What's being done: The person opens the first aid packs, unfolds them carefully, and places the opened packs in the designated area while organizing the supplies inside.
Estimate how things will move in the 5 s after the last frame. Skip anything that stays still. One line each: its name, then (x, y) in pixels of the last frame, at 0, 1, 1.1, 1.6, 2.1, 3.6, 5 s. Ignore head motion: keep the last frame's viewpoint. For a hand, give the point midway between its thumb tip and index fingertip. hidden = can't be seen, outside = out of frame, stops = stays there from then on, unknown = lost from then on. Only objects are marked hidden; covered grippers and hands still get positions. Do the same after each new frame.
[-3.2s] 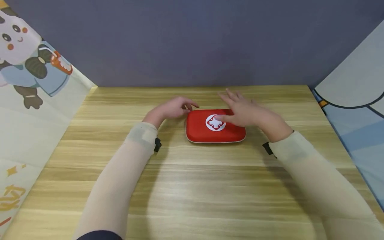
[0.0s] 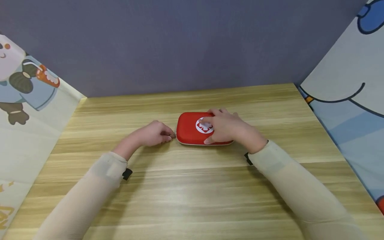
left hand: (173, 140) (171, 142) (171, 141) (174, 144) (178, 146) (181, 141) (186, 161)
right hand: (204, 132) (201, 131) (200, 131) (197, 131) (196, 130) (198, 140) (195, 135)

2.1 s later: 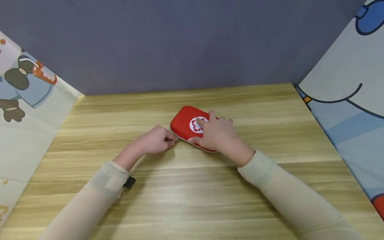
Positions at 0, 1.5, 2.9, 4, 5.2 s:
red zippered first aid case: (199, 128) (201, 129) (202, 126) (206, 130) (208, 129)
left hand: (176, 145) (180, 140) (185, 160) (168, 145) (178, 158)
right hand: (195, 129) (197, 139) (193, 134) (205, 140) (196, 137)

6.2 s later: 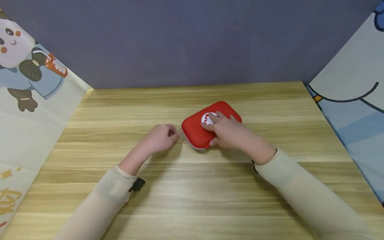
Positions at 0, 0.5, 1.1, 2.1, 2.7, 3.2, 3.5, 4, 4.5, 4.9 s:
red zippered first aid case: (211, 125) (207, 122) (208, 122) (208, 122) (209, 119) (203, 120) (200, 121) stops
left hand: (181, 137) (193, 130) (191, 130) (192, 130) (180, 128) (169, 129) (166, 131) (167, 129) stops
right hand: (208, 135) (216, 126) (202, 134) (211, 117) (238, 111) (240, 123) (237, 129) (237, 133) (236, 134) (231, 133)

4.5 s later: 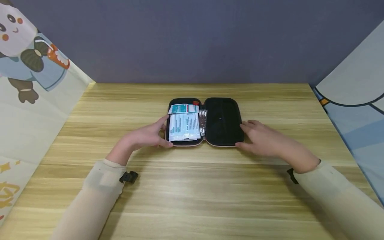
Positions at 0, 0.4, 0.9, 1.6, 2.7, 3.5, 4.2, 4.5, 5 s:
large white printed packet: (184, 127) (184, 127) (183, 127) (182, 120) (245, 113) (232, 114) (230, 116) (228, 116) (223, 115)
right hand: (241, 136) (236, 135) (190, 131) (189, 123) (251, 96) (234, 94) (239, 114) (234, 121) (228, 118)

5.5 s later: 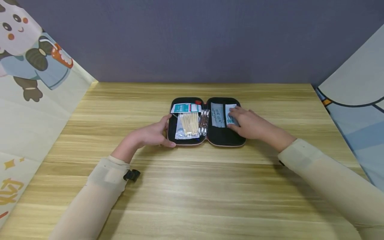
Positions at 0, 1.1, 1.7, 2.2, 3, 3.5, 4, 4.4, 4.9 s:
small teal and white sachet: (186, 108) (186, 108) (187, 103) (230, 102) (233, 113) (230, 113) stops
right hand: (230, 120) (191, 112) (195, 101) (238, 101) (240, 113) (232, 115) (233, 114) (233, 115) (230, 110)

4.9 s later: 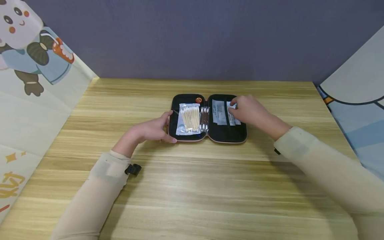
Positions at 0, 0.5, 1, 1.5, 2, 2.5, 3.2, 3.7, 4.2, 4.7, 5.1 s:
packet of cotton swabs: (190, 119) (190, 119) (190, 119) (188, 123) (188, 122) (197, 101) (233, 92) (240, 106) (238, 109) (233, 110) (229, 111)
right hand: (231, 107) (209, 104) (188, 124) (189, 137) (188, 132) (203, 94) (241, 94) (247, 111) (243, 119) (236, 120) (235, 119)

